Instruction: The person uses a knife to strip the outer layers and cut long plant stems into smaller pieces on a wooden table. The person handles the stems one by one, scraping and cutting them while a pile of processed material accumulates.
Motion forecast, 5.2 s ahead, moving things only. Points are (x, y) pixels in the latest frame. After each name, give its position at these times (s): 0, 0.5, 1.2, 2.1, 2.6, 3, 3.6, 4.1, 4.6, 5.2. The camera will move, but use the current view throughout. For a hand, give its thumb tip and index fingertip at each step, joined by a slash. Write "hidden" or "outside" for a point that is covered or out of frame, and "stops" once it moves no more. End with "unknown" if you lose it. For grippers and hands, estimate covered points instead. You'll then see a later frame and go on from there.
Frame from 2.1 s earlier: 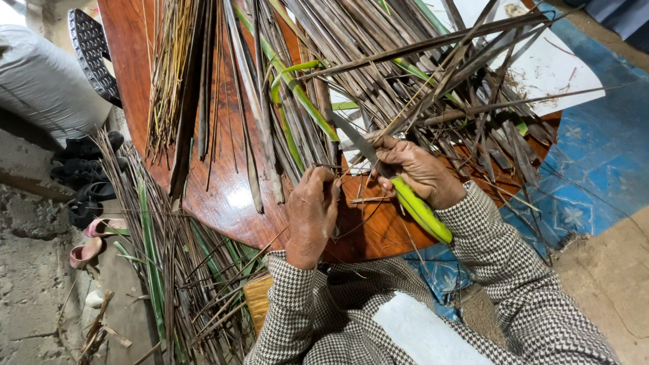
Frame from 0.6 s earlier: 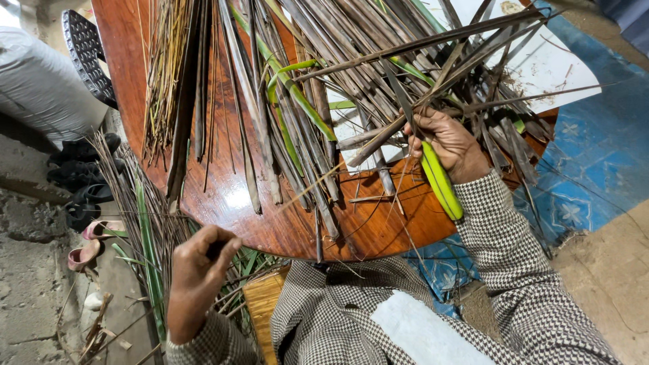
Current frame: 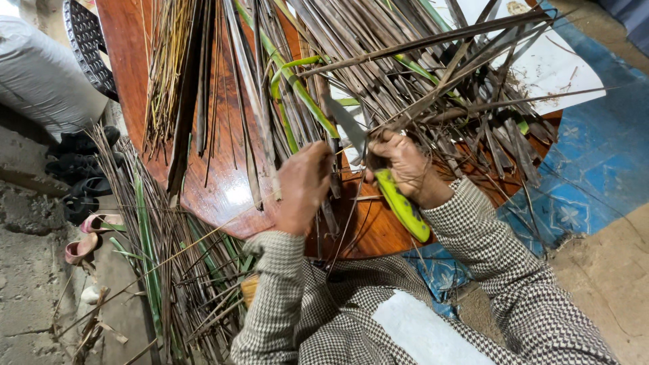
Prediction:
knife with lime-green handle: (380, 172) (377, 176) (378, 176) (404, 156) (411, 149) (413, 146) (395, 168) (370, 191) (376, 186) (394, 167)
thin dried plant stem: (238, 218) (294, 198) (295, 201) (310, 204) (316, 196) (306, 201) (310, 193) (315, 195) stops
left hand: (330, 165)/(331, 157) (347, 143)/(351, 142) (346, 148)/(348, 148) (355, 168)/(356, 168) (336, 184)/(338, 187) (324, 194)/(326, 197) (330, 173)/(332, 173) (341, 174)/(336, 172) (351, 169)/(345, 177) (334, 186)/(332, 192)
right hand: (369, 144)/(368, 139) (365, 154)/(358, 143) (367, 153)/(359, 137) (395, 131)/(388, 122) (402, 123)/(396, 117) (404, 122)/(399, 114) (381, 141)/(374, 135) (355, 169)/(347, 157) (359, 160)/(350, 155) (380, 143)/(377, 142)

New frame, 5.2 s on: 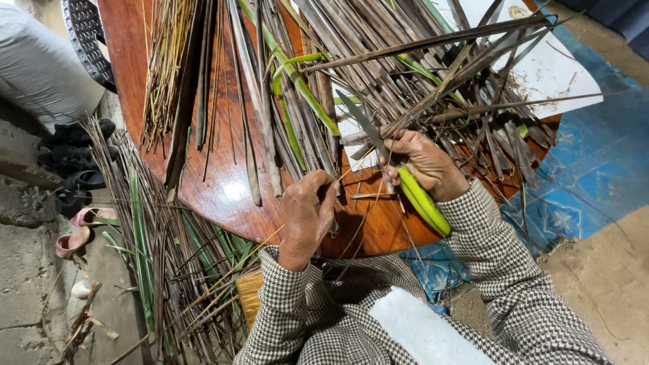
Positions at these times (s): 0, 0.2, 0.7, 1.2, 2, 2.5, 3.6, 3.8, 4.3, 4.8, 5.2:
knife with lime-green handle: (396, 166) (402, 162) (407, 157) (383, 170) (385, 170) (384, 178) (403, 160) (383, 179) (382, 179) (393, 171) (381, 179)
thin dried plant stem: (319, 195) (312, 200) (282, 210) (330, 172) (339, 171) (341, 170) (330, 179) (344, 165) (346, 159) stops
left hand: (336, 184)/(334, 190) (323, 191)/(326, 194) (284, 210)/(287, 212) (345, 164)/(347, 161) (355, 157)/(351, 156) (352, 165)/(350, 158) (326, 179)/(331, 186) (345, 165)/(348, 170) (360, 153)/(357, 164) (353, 161)/(354, 165) (362, 154)/(364, 160)
right hand: (383, 142)/(380, 141) (391, 137)/(387, 134) (399, 132)/(397, 129) (373, 144)/(373, 143) (371, 146)/(369, 140) (367, 154)/(364, 150) (394, 135)/(387, 128) (369, 155)/(363, 147) (367, 157)/(361, 147) (380, 148)/(372, 135) (369, 158)/(363, 148)

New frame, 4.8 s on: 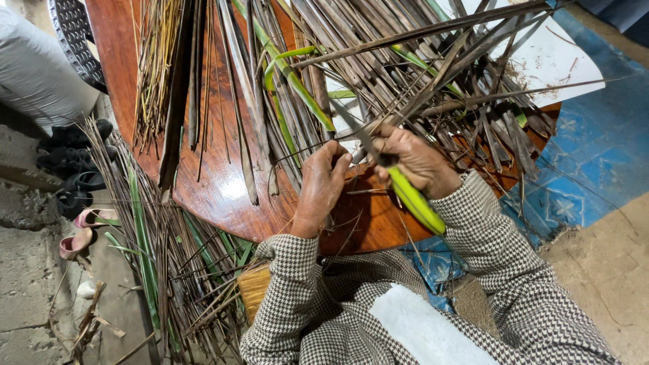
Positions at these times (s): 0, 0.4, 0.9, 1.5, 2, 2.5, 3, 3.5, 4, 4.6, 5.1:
knife with lime-green handle: (387, 166) (376, 175) (386, 169) (386, 169) (398, 155) (402, 149) (399, 153) (393, 158) (395, 156) (390, 168) (390, 166)
thin dried plant stem: (343, 154) (342, 156) (345, 159) (324, 181) (305, 207) (314, 196) (333, 174) (358, 160) (366, 158) (361, 150) (367, 153)
left hand: (347, 157)/(348, 161) (355, 150)/(358, 156) (343, 162)/(351, 163) (319, 199)/(322, 197) (294, 220)/(299, 226) (312, 203)/(317, 204) (329, 184)/(338, 186) (362, 152)/(365, 166) (371, 155)/(370, 161) (375, 142)/(373, 137) (376, 149)/(374, 144)
right hand: (374, 143)/(365, 131) (363, 153)/(357, 144) (370, 147)/(365, 139) (372, 147)/(365, 140) (387, 128)/(376, 126) (391, 125)/(389, 122) (388, 129)/(387, 124) (380, 133)/(377, 127) (385, 131)/(381, 117) (377, 146)/(369, 131) (378, 145)/(369, 128)

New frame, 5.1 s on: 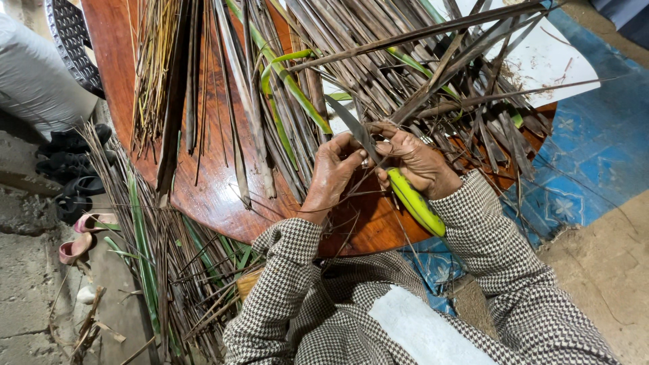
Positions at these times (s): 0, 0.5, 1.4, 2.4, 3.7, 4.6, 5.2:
left hand: (372, 151)/(371, 146) (362, 138)/(361, 136) (366, 139)/(371, 132) (358, 158)/(359, 157) (358, 161)/(365, 160) (361, 157)/(359, 146) (362, 165)/(361, 161)
right hand: (374, 147)/(365, 130) (376, 151)/(367, 131) (374, 152)/(370, 136) (379, 147)/(372, 134) (367, 157)/(364, 150) (372, 159)/(366, 147) (375, 150)/(372, 139)

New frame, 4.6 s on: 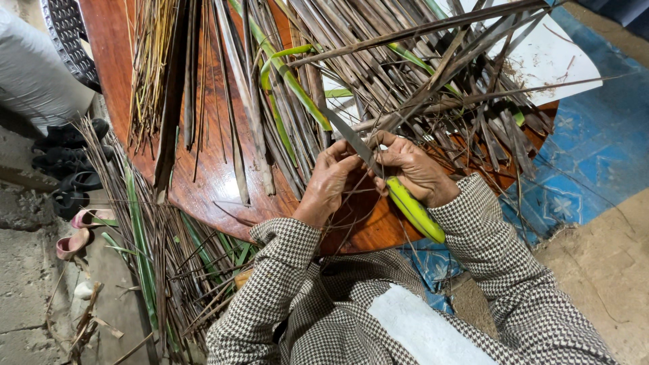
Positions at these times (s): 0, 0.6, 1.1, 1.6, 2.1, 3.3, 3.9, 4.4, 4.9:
knife with lime-green handle: (385, 177) (391, 169) (384, 169) (405, 143) (421, 123) (382, 188) (383, 190) (388, 184) (397, 168)
thin dried plant stem: (362, 160) (363, 164) (360, 165) (361, 180) (332, 205) (350, 171) (351, 170) (360, 169) (362, 170)
left hand: (363, 155)/(361, 144) (364, 163)/(363, 159) (362, 167)/(362, 166) (362, 179)/(365, 180) (329, 209)/(329, 211) (363, 152)/(361, 154) (357, 163)/(358, 160) (361, 165)/(362, 172) (361, 173)/(360, 180)
right hand: (374, 157)/(368, 145) (377, 148)/(375, 137) (372, 151)/(369, 139) (392, 121)/(394, 110) (413, 102)/(415, 94) (367, 165)/(359, 155) (367, 168)/(360, 157) (374, 159)/(370, 150) (382, 145)/(378, 136)

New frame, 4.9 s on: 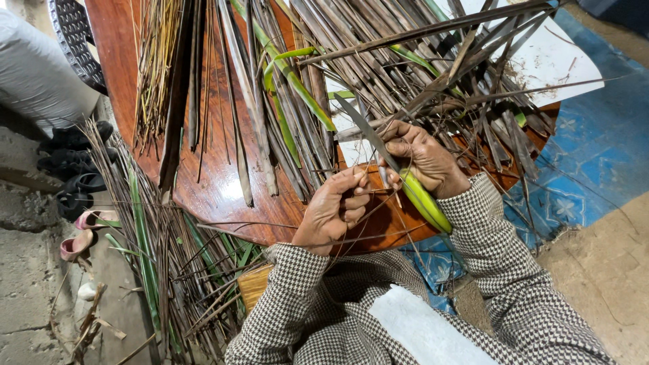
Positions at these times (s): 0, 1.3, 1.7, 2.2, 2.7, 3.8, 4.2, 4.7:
knife with lime-green handle: (400, 170) (396, 190) (400, 184) (395, 198) stops
left hand: (364, 176)/(362, 182) (355, 179)/(356, 186) (359, 180)/(361, 185) (364, 167)/(363, 170) (362, 168)/(365, 165) (367, 172)/(367, 166) (363, 166)/(372, 163) (360, 168)/(359, 166)
right hand: (384, 148)/(380, 139) (379, 166)/(368, 150) (385, 159)/(376, 145) (377, 175)/(370, 162) (376, 181)/(369, 162) (376, 175)/(370, 160) (379, 179)/(372, 160) (377, 173)/(370, 157)

